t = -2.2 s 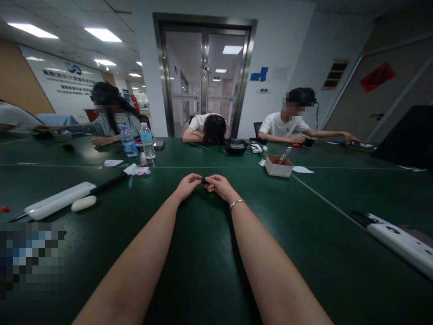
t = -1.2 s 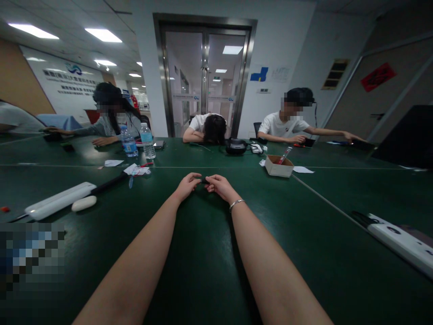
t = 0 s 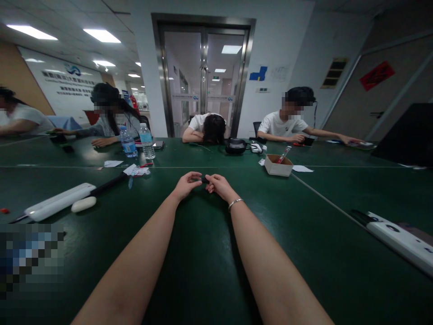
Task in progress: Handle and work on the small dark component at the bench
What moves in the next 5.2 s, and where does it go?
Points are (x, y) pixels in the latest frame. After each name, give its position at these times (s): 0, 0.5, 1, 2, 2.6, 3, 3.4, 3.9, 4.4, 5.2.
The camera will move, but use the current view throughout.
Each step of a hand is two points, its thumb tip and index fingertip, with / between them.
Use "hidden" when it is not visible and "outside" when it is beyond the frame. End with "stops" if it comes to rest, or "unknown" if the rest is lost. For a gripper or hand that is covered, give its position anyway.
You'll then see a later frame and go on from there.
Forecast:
left hand: (202, 183)/(201, 175) (203, 182)/(201, 177) (203, 182)/(201, 177) (202, 181)/(200, 177) (201, 180)/(200, 177) (200, 179)/(199, 177) (199, 176)/(200, 180) (199, 177)/(198, 181) (199, 176)/(197, 188) (200, 180)/(201, 176)
right hand: (205, 176)/(208, 181) (204, 177)/(205, 178) (203, 182)/(206, 173) (205, 179)/(209, 173) (203, 180)/(206, 173) (205, 176)/(205, 175) (204, 184)/(204, 179) stops

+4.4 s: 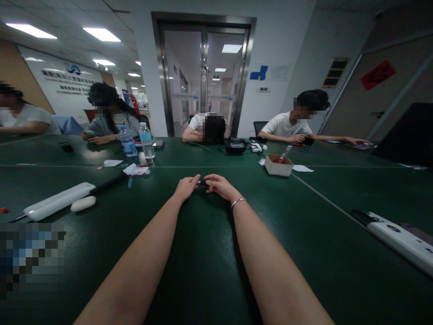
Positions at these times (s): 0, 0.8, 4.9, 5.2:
left hand: (200, 176)/(197, 188) (201, 179)/(201, 176) (202, 184)/(201, 185) (202, 183)/(201, 184)

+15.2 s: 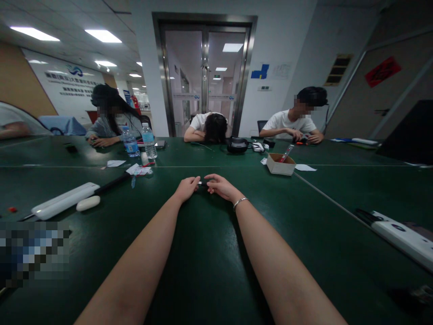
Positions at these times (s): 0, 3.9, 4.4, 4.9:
small dark component: (203, 183) (218, 181) stops

